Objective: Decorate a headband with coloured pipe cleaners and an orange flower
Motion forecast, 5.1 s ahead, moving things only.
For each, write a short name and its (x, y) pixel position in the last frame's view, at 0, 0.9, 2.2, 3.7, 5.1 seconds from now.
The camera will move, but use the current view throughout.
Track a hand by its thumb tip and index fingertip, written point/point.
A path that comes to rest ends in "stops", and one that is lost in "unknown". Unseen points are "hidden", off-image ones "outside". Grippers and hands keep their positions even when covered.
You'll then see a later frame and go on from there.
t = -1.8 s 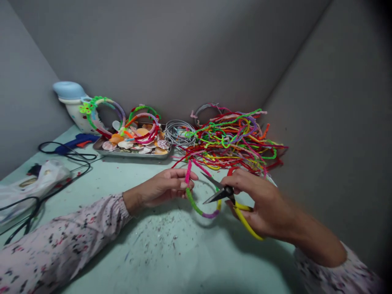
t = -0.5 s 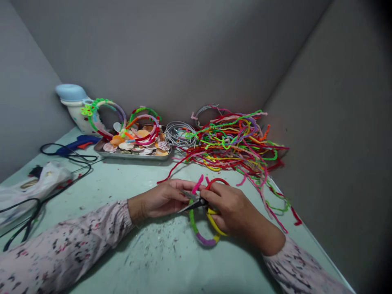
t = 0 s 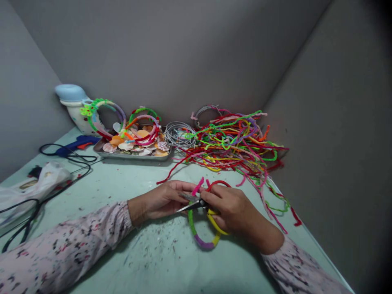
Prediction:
multicoloured wrapped headband with pink ends: (205, 219) (202, 211) (201, 193) (200, 193) (205, 195)
scissors with red and yellow handles: (206, 205) (210, 202) (219, 194) (214, 193) (222, 193)
left hand: (190, 204)/(204, 191) (191, 194)/(201, 183) (199, 194)/(205, 182) (204, 206)/(202, 193) (200, 202)/(198, 191)
right hand: (215, 209)/(200, 196) (212, 207)/(202, 195) (205, 199)/(205, 185) (202, 202)/(201, 187) (218, 199)/(210, 186)

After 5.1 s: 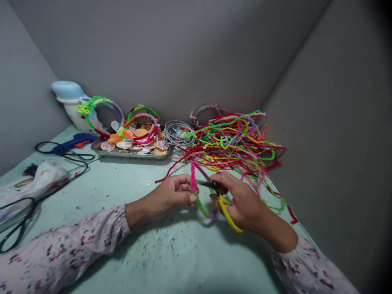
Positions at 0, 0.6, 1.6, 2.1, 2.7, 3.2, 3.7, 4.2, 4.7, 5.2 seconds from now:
multicoloured wrapped headband with pink ends: (203, 194) (203, 196) (200, 193) (200, 192) (202, 192) (199, 179) (196, 180) (214, 191) (206, 185) (206, 188)
scissors with red and yellow handles: (220, 193) (209, 199) (210, 199) (210, 198) (240, 174) (236, 190) (238, 204) stops
left hand: (198, 201)/(197, 191) (196, 197)/(196, 190) (196, 196)/(195, 190) (195, 199)/(193, 189) (195, 198)/(199, 189) (196, 188)/(196, 186) (200, 198)/(199, 194) (195, 186)/(201, 189) (192, 184)/(194, 182) (189, 179)/(195, 181)
right hand: (216, 198)/(208, 185) (217, 205)/(201, 191) (216, 203)/(205, 195) (217, 200)/(205, 193) (235, 184)/(231, 171) (243, 196)/(237, 190) (219, 184)/(216, 176) (222, 178)/(218, 181) (225, 174)/(218, 175) (224, 176)/(219, 177)

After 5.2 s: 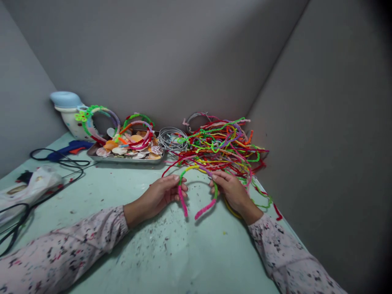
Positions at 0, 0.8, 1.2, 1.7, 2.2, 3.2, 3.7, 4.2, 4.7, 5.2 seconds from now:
multicoloured wrapped headband with pink ends: (198, 189) (195, 204) stops
purple pipe cleaner: (231, 131) (231, 131) (231, 131) (231, 131) (236, 128) (240, 127) (240, 127) (240, 127) hidden hidden
left hand: (181, 179)/(186, 181) (180, 179)/(181, 176) (183, 180)/(185, 176) (189, 166)/(191, 168) (185, 160)/(187, 165) stops
right hand: (212, 176)/(209, 177) (210, 179)/(205, 179) (208, 183)/(204, 182) (235, 144)/(234, 150) (239, 126)/(241, 131) (226, 141)/(221, 137) (226, 145)/(223, 141) (227, 141)/(225, 141) (236, 138)/(231, 136) (234, 133)/(231, 135)

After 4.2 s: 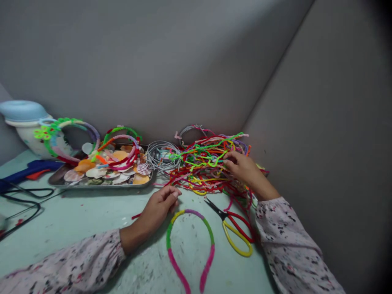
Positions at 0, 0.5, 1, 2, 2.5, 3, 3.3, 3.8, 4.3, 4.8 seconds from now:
teal pipe cleaner: hidden (231, 156) (233, 152) (254, 135) (239, 161) (229, 154) hidden hidden hidden hidden
orange pipe cleaner: hidden hidden hidden hidden hidden hidden hidden hidden (225, 139) (191, 177)
left hand: (180, 192)/(181, 196) (181, 192)/(181, 197) (180, 193)/(181, 196) (181, 193)/(181, 197) (181, 193)/(181, 196) (180, 193)/(181, 197) (179, 194)/(180, 198) (179, 193)/(180, 198) (179, 194)/(180, 199) (173, 187)/(181, 188)
right hand: (226, 162)/(223, 161) (236, 159)/(230, 156) (234, 155)/(230, 155) (287, 133)/(275, 128) (231, 164)/(222, 157) (232, 171)/(220, 159) (216, 154)/(212, 155) (221, 150)/(220, 151) (232, 139)/(228, 139) (203, 173)/(196, 172)

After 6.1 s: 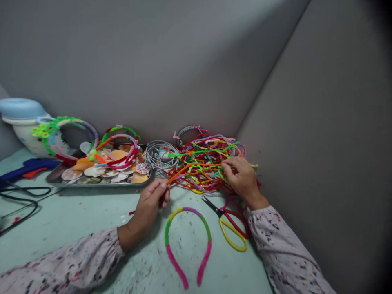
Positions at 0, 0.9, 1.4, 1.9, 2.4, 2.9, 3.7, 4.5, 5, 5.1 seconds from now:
orange pipe cleaner: (195, 165) (197, 180) (214, 170) (188, 152) (188, 153) (191, 155) (226, 122) (216, 136) stops
orange pipe cleaner: hidden hidden hidden hidden (247, 153) (244, 148) (256, 156) (257, 155) (259, 156) (261, 159)
left hand: (167, 183)/(170, 190) (175, 205)/(178, 209) (180, 210)/(183, 212) (171, 186)/(172, 187) (173, 184)/(174, 188) (181, 185)/(180, 189) (216, 134)/(216, 135) (197, 148)/(197, 147) (211, 177)/(214, 176) (211, 175)/(213, 173)
right hand: (225, 165)/(221, 164) (202, 179)/(198, 166) (217, 174)/(212, 159) (209, 186)/(209, 184) (252, 150)/(250, 152) (249, 151)/(246, 152) (264, 147)/(262, 151) (265, 147)/(262, 150) (279, 145)/(277, 147) (285, 144)/(284, 146)

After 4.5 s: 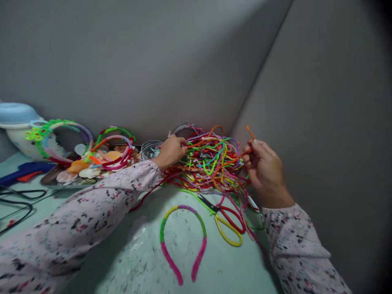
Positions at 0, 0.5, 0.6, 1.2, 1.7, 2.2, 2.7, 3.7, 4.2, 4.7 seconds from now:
orange pipe cleaner: (246, 150) (248, 151) (249, 154) (196, 197) (201, 211) (203, 213) (188, 226) (190, 233) stops
left hand: (190, 146)/(190, 145) (205, 174)/(208, 173) (204, 173)/(206, 170) (177, 211)/(183, 224) (171, 243)/(178, 252) (169, 247)/(174, 256) (172, 251)/(177, 258) (167, 263)/(165, 288) (171, 268)/(172, 281) (168, 271)/(163, 278)
right hand: (253, 142)/(251, 145) (265, 139)/(264, 141) (271, 138)/(270, 140) (209, 176)/(208, 179) (215, 190)/(207, 197) (218, 192)/(213, 197) (198, 206)/(192, 206) (213, 197)/(200, 201) (207, 202)/(196, 206) (213, 198)/(198, 203)

